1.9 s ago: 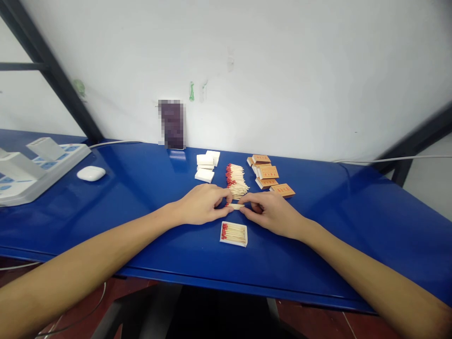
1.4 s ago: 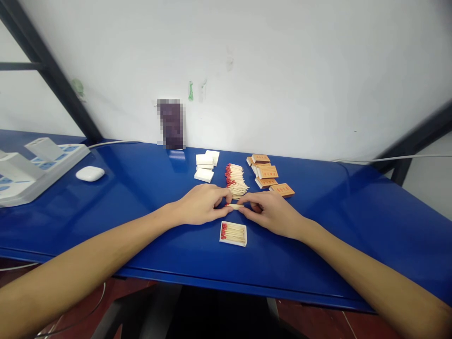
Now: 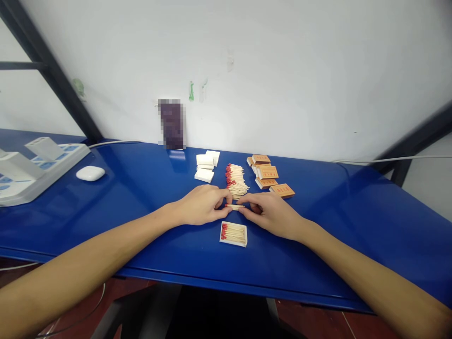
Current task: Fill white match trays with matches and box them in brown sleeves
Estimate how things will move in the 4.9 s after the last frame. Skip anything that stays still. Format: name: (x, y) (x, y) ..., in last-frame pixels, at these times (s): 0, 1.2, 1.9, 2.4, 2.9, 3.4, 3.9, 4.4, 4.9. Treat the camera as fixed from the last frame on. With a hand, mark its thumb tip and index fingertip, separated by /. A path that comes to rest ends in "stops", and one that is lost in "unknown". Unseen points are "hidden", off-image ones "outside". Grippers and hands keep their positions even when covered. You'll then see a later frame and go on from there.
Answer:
small bunch of matches: (235, 207) (235, 207) (236, 207) (236, 207) (234, 207) (234, 207) (234, 208) (233, 206) (243, 202)
right hand: (241, 209)/(237, 208) (240, 209)/(237, 211) (240, 209)/(239, 212) (240, 210)/(241, 213) (238, 209)/(242, 215) (238, 210)/(240, 211) (237, 209)/(242, 213) (238, 208)/(242, 210) (249, 205)/(252, 208)

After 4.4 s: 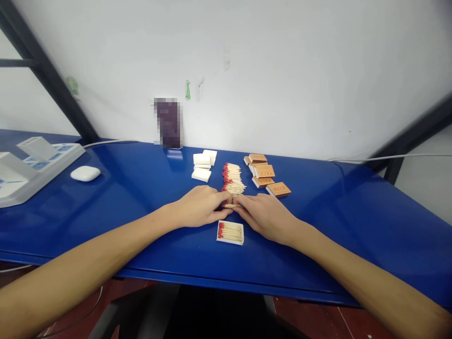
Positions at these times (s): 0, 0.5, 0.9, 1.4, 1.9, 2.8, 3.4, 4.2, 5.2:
small bunch of matches: (230, 205) (240, 201) (225, 228) (229, 231) (229, 232) hidden hidden hidden hidden
right hand: (235, 207)/(239, 209) (246, 204)/(249, 207) (229, 232)/(240, 238) (236, 236)/(242, 242) (235, 243)/(244, 244) (246, 232)/(244, 239) (240, 231)/(245, 238) (243, 208)/(238, 207) (239, 206)/(240, 211)

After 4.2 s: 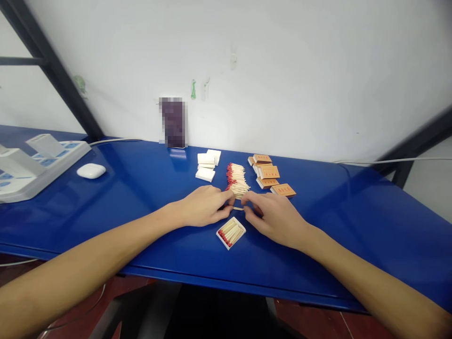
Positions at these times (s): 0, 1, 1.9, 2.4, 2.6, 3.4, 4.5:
white match tray: (231, 233) (231, 233) (231, 233) (233, 232) (235, 223) (236, 210) (236, 210)
brown matchbox sleeve: (283, 190) (283, 190) (283, 190) (283, 190) (283, 190) (283, 190) (292, 192)
red-tipped match: (238, 208) (237, 207) (232, 226) hidden hidden hidden hidden
left hand: (230, 208)/(229, 208) (232, 208)/(229, 208) (226, 196)/(223, 201) (227, 195)/(223, 199) (210, 170)/(211, 172) (222, 192)/(226, 195) (224, 194)/(218, 199)
right hand: (247, 209)/(242, 207) (243, 207)/(243, 211) (238, 230)/(233, 235) (242, 226)/(240, 233) (243, 219)/(243, 224) (281, 172)/(284, 179) (286, 191)/(284, 186)

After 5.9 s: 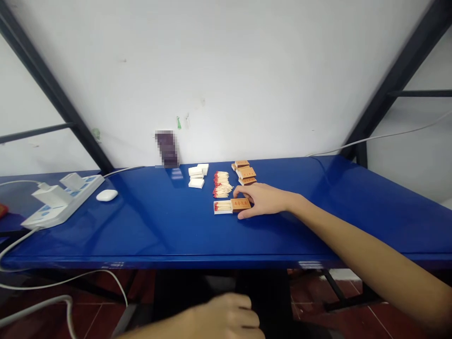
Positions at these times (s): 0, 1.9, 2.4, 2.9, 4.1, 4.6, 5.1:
white match tray: (223, 207) (223, 207) (223, 207) (223, 207) (162, 117) (201, 168) (206, 200)
brown matchbox sleeve: (241, 204) hidden (240, 203) (240, 205) (225, 194) (246, 199) (244, 204)

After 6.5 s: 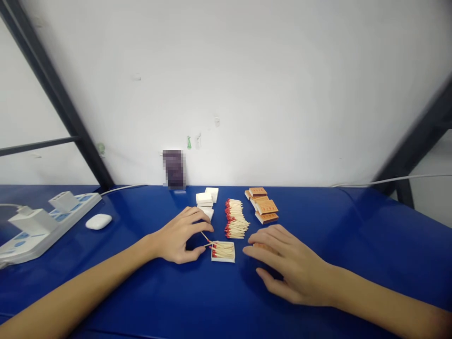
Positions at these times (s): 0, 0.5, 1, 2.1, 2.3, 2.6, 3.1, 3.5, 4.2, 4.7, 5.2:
red-tipped match: (207, 238) (208, 241) (209, 241) (216, 236) (217, 236) (216, 233) (215, 233) (214, 239) (213, 242) (220, 244) (214, 241)
left hand: (204, 249)/(214, 234) (207, 241)/(212, 242) (204, 239)/(208, 242) (208, 237)/(211, 240) (210, 237)/(213, 240) (209, 235)/(211, 240) (208, 235)/(211, 240) (211, 241)/(213, 246) (215, 245)/(218, 250) (222, 246)/(223, 252) (207, 248)/(214, 236)
right hand: (260, 264)/(244, 254) (226, 266)/(212, 257) (229, 261)/(222, 261) (228, 263)/(223, 263) (228, 263)/(224, 263) (229, 260)/(229, 263) (232, 261)/(230, 257) (233, 259)/(229, 252) (235, 259)/(227, 243) (255, 258)/(245, 246) (259, 270)/(239, 245)

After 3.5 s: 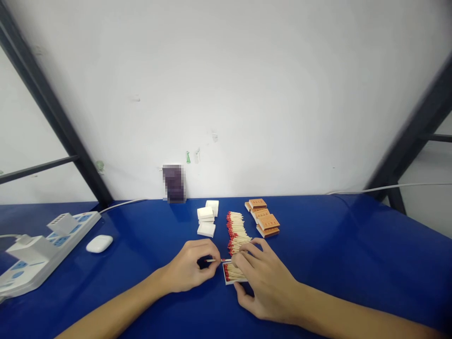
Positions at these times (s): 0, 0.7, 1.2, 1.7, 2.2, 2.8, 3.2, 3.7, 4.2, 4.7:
red-tipped match: (220, 261) (219, 264) (225, 265) (219, 261) (220, 261) (227, 265) (229, 267) (231, 264) hidden hidden
left hand: (215, 262)/(218, 267) (220, 265)/(224, 271) (227, 267)/(229, 273) (212, 269)/(219, 256) (213, 268)/(226, 260) (216, 261)/(229, 263) (222, 256)/(230, 255) (230, 265)/(239, 261) (217, 258)/(218, 261) (222, 261)/(224, 264)
right hand: (238, 279)/(234, 272) (241, 279)/(232, 263) (260, 278)/(250, 266) (265, 291)/(244, 265) (261, 303)/(236, 269) (259, 300)/(236, 269) (260, 300)/(236, 269) (262, 302)/(234, 270) (262, 296)/(237, 270) (260, 292)/(239, 272)

